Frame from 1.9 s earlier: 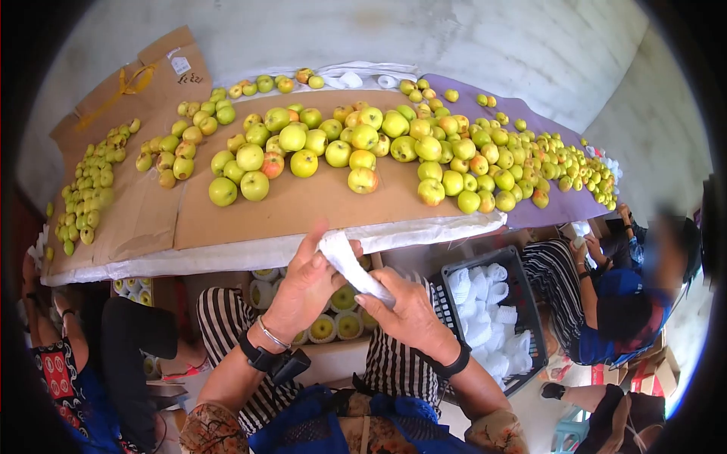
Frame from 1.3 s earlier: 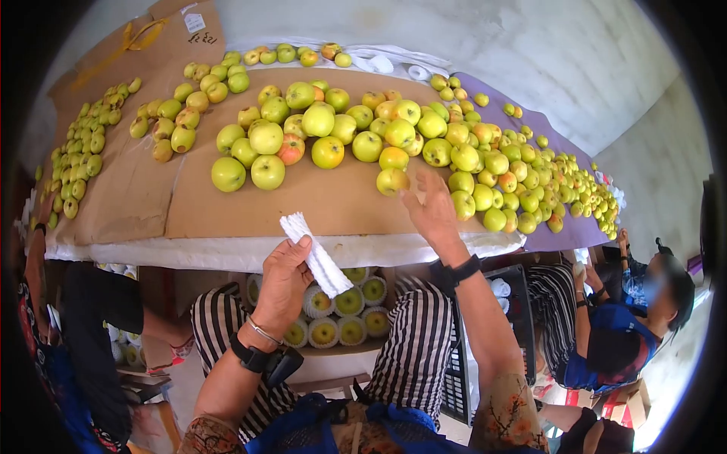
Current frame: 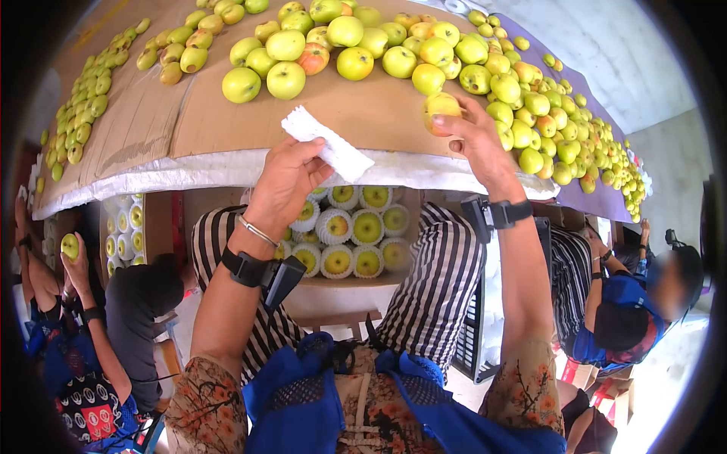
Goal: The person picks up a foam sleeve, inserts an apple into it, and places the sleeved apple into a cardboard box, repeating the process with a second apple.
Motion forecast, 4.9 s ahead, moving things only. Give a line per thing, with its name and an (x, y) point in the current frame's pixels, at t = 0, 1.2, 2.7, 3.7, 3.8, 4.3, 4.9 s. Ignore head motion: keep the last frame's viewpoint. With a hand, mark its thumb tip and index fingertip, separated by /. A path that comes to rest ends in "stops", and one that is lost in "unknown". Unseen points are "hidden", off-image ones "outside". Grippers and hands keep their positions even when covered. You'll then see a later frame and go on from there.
white foam net sleeve: (328, 144) (353, 169) (384, 177) (398, 195) (396, 201) (411, 186) (392, 182)
yellow-green apple with red blush: (442, 112) (399, 212) (430, 194) (427, 194) (417, 195) (410, 194) (392, 194)
left hand: (317, 132)/(326, 131) (356, 162)/(354, 149) (376, 197)/(381, 176) (384, 190)/(382, 183) (392, 194)/(393, 186) (395, 197)/(389, 185) (395, 209)/(382, 178)
right hand: (438, 119)/(441, 104) (421, 221)/(389, 191) (466, 196)/(424, 173) (443, 207)/(423, 178) (420, 213)/(424, 177) (391, 214)/(455, 158) (392, 217)/(429, 149)

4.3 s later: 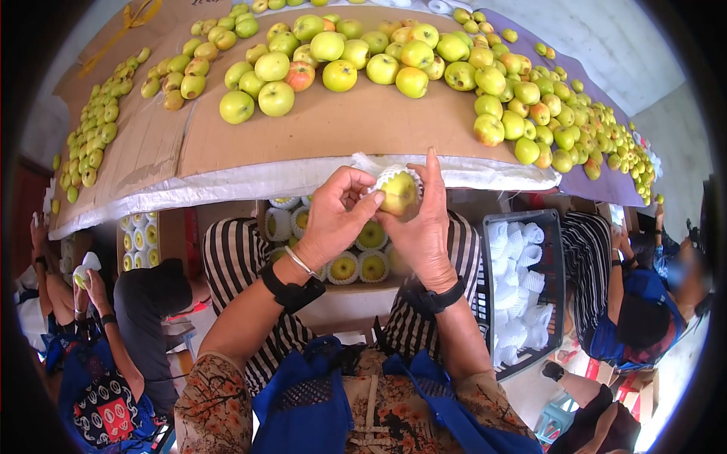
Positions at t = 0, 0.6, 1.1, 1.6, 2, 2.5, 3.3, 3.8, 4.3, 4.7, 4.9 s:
white foam net sleeve: (394, 185) (374, 183) (371, 191) (381, 200) (376, 201) (356, 199) (350, 200) (358, 207) (373, 210) (367, 210) (369, 206)
yellow-green apple with red blush: (396, 193) (376, 194) (373, 193) (381, 200) (372, 199) (353, 197) (337, 198) (344, 202) (354, 209) stops
left hand: (379, 197)/(373, 186) (379, 208)/(367, 180) (370, 194)/(366, 164) (366, 190)/(381, 175) (363, 205)/(380, 169) (376, 200)/(368, 168) (310, 167)/(332, 166) (334, 179)/(351, 169) (351, 190)/(363, 185) (359, 191)/(361, 185) (367, 194)/(368, 186)
right hand: (380, 214)/(435, 153) (378, 216)/(401, 146) (406, 208)/(409, 201) (387, 229)/(412, 166) (378, 228)/(392, 171) (363, 229)/(371, 169) (370, 234)/(384, 222) (368, 223)/(370, 215) (378, 218)/(390, 211) (375, 236)/(385, 203) (376, 236)/(382, 198)

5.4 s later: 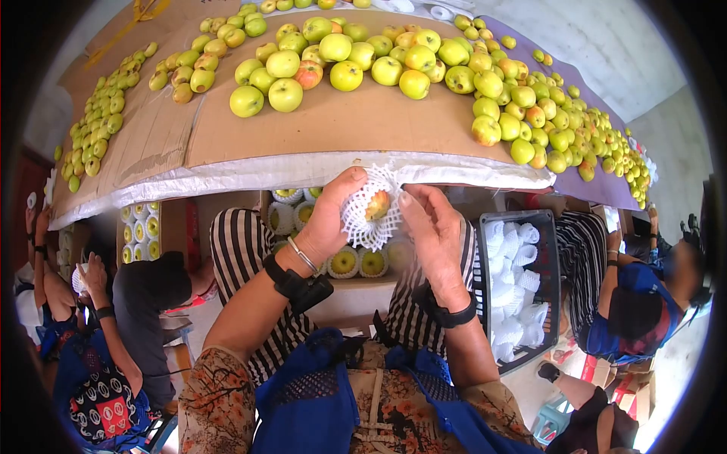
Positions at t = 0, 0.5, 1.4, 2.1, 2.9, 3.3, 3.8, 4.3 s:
white foam net sleeve: (371, 209) (370, 216) (388, 212) (375, 204) (374, 217) (382, 265) (370, 305) (401, 225)
yellow-green apple with red blush: (371, 205) (370, 207) (384, 210) (367, 199) (374, 217) (384, 264) (374, 305) (404, 222)
left hand: (358, 174)/(378, 176) (353, 172)/(378, 181) (382, 195)/(387, 182) (354, 172)/(373, 173) (367, 184)/(378, 185) (376, 230)/(398, 239) (373, 273)/(390, 282) (308, 213)/(312, 198)
right hand: (403, 202)/(407, 192) (407, 206)/(401, 205) (413, 206)/(413, 201) (395, 221)/(399, 205) (369, 236)/(397, 174) (371, 282)/(391, 221) (373, 319)/(375, 277) (395, 234)/(413, 204)

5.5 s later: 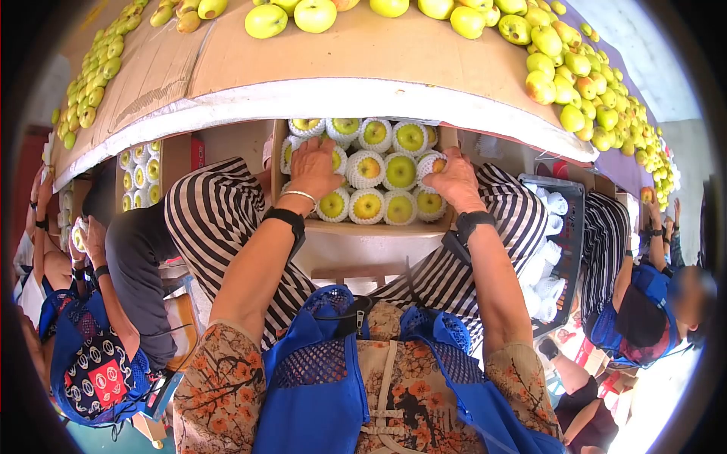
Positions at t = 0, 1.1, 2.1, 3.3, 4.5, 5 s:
white foam net sleeve: (433, 169) (453, 141) (433, 133) stops
yellow-green apple with red blush: (435, 168) (455, 140) (435, 131) stops
left hand: (334, 176)/(331, 147) (346, 164)/(341, 148) (357, 168)/(352, 149) (368, 175)/(367, 159) (364, 179)/(362, 159) (335, 139)/(333, 118)
right hand: (429, 181)/(447, 152) (448, 145)/(461, 128) (437, 144)/(440, 132) (433, 143)/(432, 138) (436, 142)/(439, 134) (438, 141)/(439, 133)

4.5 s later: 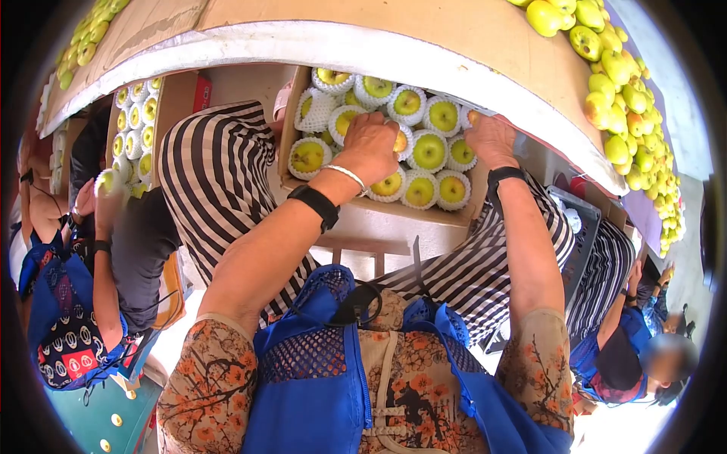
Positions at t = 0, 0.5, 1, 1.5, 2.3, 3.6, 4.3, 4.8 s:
white foam net sleeve: hidden hidden hidden hidden hidden (574, 282) (546, 279) (494, 252)
left hand: (391, 153)/(392, 130) (364, 101)/(366, 77) (366, 103)/(368, 82) (371, 110)/(369, 85) (463, 212)/(477, 187) (532, 272)/(549, 261) (518, 288)/(539, 277) (471, 264)/(470, 249)
right hand: (474, 130)/(479, 122) (478, 129)/(480, 121) (476, 128)/(486, 115) (472, 138)/(478, 125) (564, 256)/(577, 251) (577, 293)/(574, 292) (553, 280)/(546, 267) (510, 265)/(502, 247)

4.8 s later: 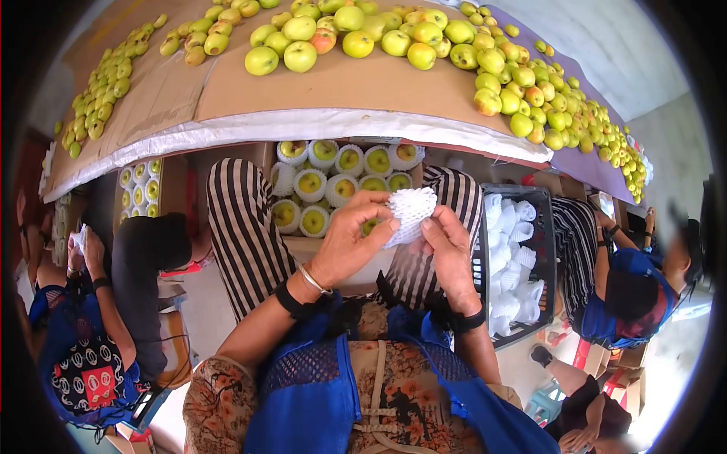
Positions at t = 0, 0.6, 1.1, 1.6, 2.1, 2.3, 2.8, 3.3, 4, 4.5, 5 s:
white foam net sleeve: (409, 215) (394, 232) (399, 216) (398, 204) (389, 207) (392, 206) (384, 211) (382, 236) (382, 232) (364, 237) (360, 252)
left hand: (393, 225)/(392, 219) (378, 226)/(382, 228) (367, 210)/(375, 214) (370, 199)/(373, 201) (362, 196)/(368, 199) (360, 195)/(363, 197) (370, 199)/(374, 206) (380, 201)/(395, 200) (391, 208)/(400, 199) (376, 194)/(386, 187) (427, 260)/(427, 223)
right hand: (426, 220)/(417, 212) (431, 216)/(426, 194) (429, 224)/(442, 218) (440, 215)/(453, 210) (403, 237)/(410, 231) (429, 232)/(435, 223) (398, 238)/(407, 198) (379, 253)/(375, 250) (362, 256)/(362, 264) (351, 268)/(360, 276) (355, 249)/(369, 238)

